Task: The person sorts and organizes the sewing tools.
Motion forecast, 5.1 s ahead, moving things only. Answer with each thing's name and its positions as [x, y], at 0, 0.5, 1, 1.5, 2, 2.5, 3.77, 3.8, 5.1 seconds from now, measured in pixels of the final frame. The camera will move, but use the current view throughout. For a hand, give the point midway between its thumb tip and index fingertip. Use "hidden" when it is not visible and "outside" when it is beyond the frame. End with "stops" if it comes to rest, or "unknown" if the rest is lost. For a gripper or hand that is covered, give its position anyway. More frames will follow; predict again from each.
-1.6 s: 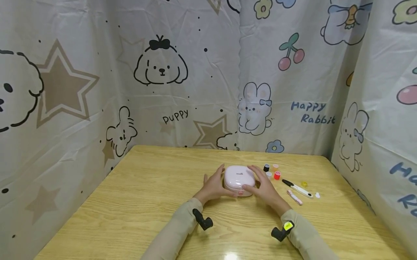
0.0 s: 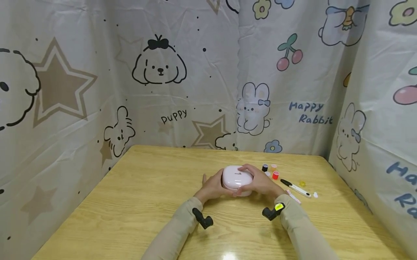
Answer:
right hand: [236, 178] [236, 177] [237, 177] [236, 178] [236, 177] [237, 175] [239, 174] [239, 174] [240, 168]

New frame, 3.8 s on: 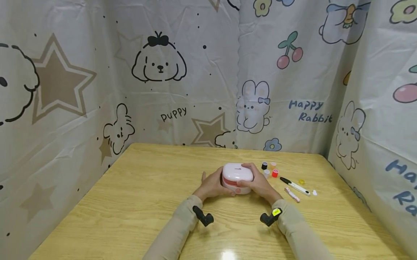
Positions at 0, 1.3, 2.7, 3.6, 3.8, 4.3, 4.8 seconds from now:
right hand: [238, 172] [240, 166] [241, 161] [243, 157] [242, 155] [244, 153] [247, 151]

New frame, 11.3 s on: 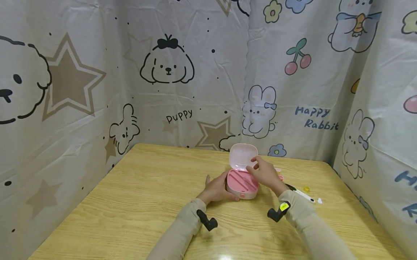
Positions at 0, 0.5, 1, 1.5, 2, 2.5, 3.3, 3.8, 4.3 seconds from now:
right hand: [247, 164] [241, 171] [236, 176] [236, 178] [236, 178] [236, 176] [238, 175] stops

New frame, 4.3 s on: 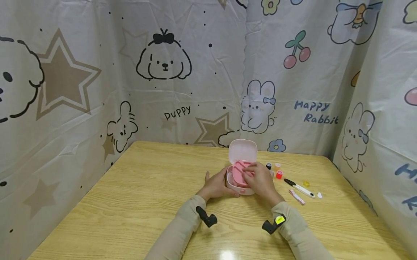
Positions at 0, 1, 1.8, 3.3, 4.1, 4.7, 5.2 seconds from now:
pink grooved insert tray: [245, 174] [248, 174] [255, 175] [274, 187] [273, 192] stops
right hand: [241, 171] [244, 171] [251, 172] [269, 184] [267, 189] stops

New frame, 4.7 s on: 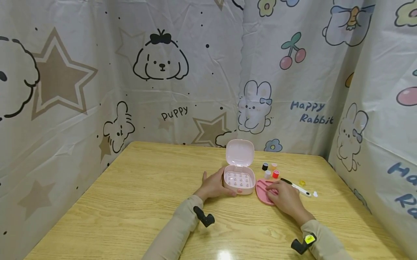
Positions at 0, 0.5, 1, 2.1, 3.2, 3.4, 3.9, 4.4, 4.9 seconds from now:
right hand: [264, 189] [264, 188] [274, 177] [272, 171] [273, 171] [273, 171] [274, 172] [274, 170] [274, 168]

